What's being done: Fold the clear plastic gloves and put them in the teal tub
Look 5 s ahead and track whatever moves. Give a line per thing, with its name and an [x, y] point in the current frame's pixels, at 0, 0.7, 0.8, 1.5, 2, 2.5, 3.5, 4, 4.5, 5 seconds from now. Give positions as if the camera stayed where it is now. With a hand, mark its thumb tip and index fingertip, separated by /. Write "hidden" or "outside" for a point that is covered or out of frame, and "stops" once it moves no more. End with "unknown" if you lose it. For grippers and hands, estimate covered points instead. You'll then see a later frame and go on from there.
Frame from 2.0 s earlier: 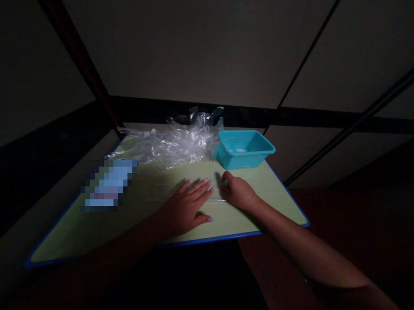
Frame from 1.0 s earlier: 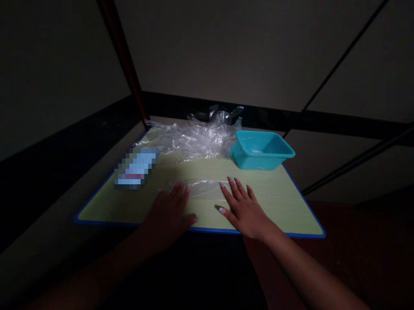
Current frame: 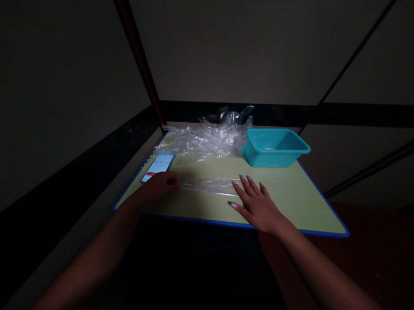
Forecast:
left hand: [180, 187]/[178, 188] [194, 195]/[194, 184] [218, 214]/[218, 190] [188, 179]/[187, 179] [189, 176]/[187, 178] [192, 176]/[190, 179] [191, 178]/[188, 181] [182, 169]/[182, 172] [252, 214]/[244, 187] [208, 201]/[210, 188]

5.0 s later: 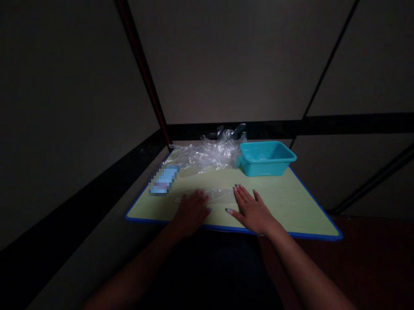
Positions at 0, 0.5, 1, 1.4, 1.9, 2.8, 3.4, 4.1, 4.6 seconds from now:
clear plastic glove: [215, 195] [209, 193] [211, 195] [199, 195] [212, 195] [210, 195] [221, 197] [219, 194] [217, 192]
left hand: [207, 209]/[209, 197] [192, 199]/[190, 190] [199, 189]/[195, 180] [231, 199]/[226, 185] [205, 196]/[196, 184] [197, 196]/[192, 183] [224, 189]/[225, 171] [215, 171]/[215, 174] [216, 177]/[213, 190]

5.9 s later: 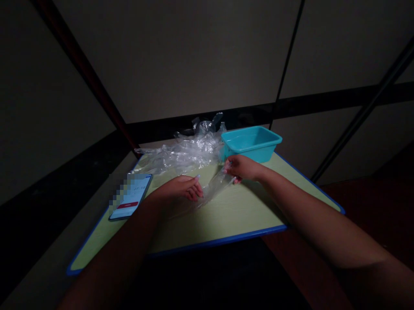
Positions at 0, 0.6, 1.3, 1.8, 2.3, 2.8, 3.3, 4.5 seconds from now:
left hand: [201, 179]/[202, 193] [209, 192]/[211, 202] [194, 165]/[206, 180] [187, 164]/[205, 180] [195, 175]/[195, 176] [197, 187]/[198, 182] [196, 179]/[190, 189] [191, 191]/[191, 196]
right hand: [223, 173]/[226, 169] [218, 164]/[219, 155] [210, 168]/[211, 159] [206, 177]/[197, 170] [209, 179]/[205, 179] [205, 182]/[197, 182] [208, 191]/[211, 189] [212, 184]/[206, 186]

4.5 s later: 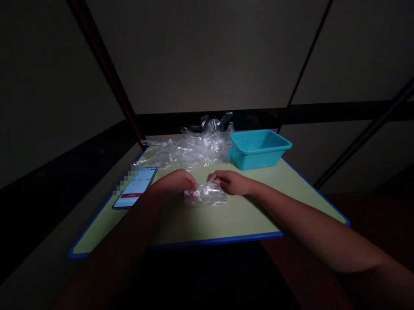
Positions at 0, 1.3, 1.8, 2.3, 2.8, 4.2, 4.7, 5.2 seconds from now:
clear plastic glove: [205, 195] [202, 189] [201, 191] [201, 192] [200, 193] [203, 190] [194, 189] [206, 188]
left hand: [196, 188]/[195, 192] [191, 182]/[197, 174] [194, 166]/[192, 157] [225, 191]/[216, 173] [207, 207]/[197, 192] [193, 191]/[181, 181] [227, 187]/[216, 177] [196, 191]/[185, 181]
right hand: [217, 183]/[210, 184] [208, 200]/[204, 178] [206, 208]/[199, 187] [212, 213]/[200, 183] [208, 215]/[204, 180] [211, 202]/[211, 172] [217, 199]/[211, 174] [210, 202]/[212, 171]

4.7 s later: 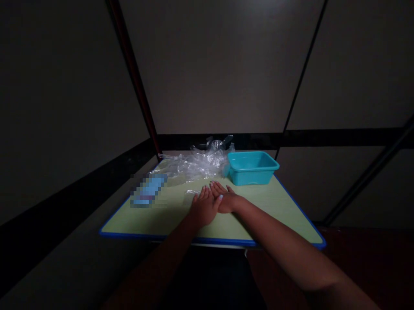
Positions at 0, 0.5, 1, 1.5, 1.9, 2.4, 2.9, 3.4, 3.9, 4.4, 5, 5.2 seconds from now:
clear plastic glove: [192, 196] [202, 197] [202, 197] [206, 196] [204, 196] stops
left hand: [220, 197]/[213, 188] [194, 198]/[187, 189] [201, 177]/[199, 171] [200, 186]/[202, 184] [199, 182]/[200, 178] [193, 166]/[197, 180] [197, 168]/[201, 184] [200, 170]/[201, 183] [198, 170]/[202, 186] stops
right hand: [210, 207]/[209, 186] [203, 208]/[210, 183] [204, 203]/[211, 183] [204, 204]/[212, 183] [219, 183]/[219, 186] [212, 179]/[212, 179] [219, 178]/[218, 177] [223, 176]/[219, 180] [226, 172]/[222, 175] [225, 172]/[221, 174] [219, 178]/[218, 179] [218, 180]/[216, 181]

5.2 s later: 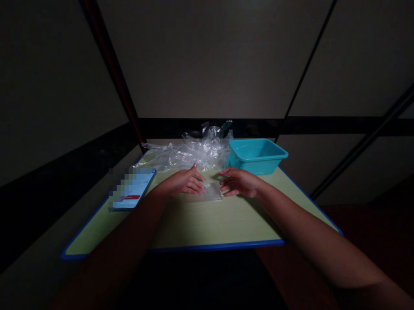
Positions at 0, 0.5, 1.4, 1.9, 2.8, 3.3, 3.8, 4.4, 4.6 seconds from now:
clear plastic glove: [204, 194] [204, 194] [205, 194] [210, 192] [210, 188] [211, 185] [204, 190] [209, 192] [209, 193]
left hand: [198, 164]/[203, 180] [198, 164]/[204, 181] [202, 179]/[196, 180] [206, 182]/[204, 173] [207, 185]/[205, 174] [207, 186]/[206, 176] [197, 168]/[198, 172] [207, 191]/[210, 188] [207, 190]/[210, 187]
right hand: [222, 173]/[219, 175] [216, 186]/[213, 182] [218, 190]/[217, 190] [221, 188]/[218, 186] [211, 179]/[216, 175] [207, 178]/[213, 175] [211, 178]/[216, 175] [219, 188]/[219, 186] [219, 192]/[217, 189]

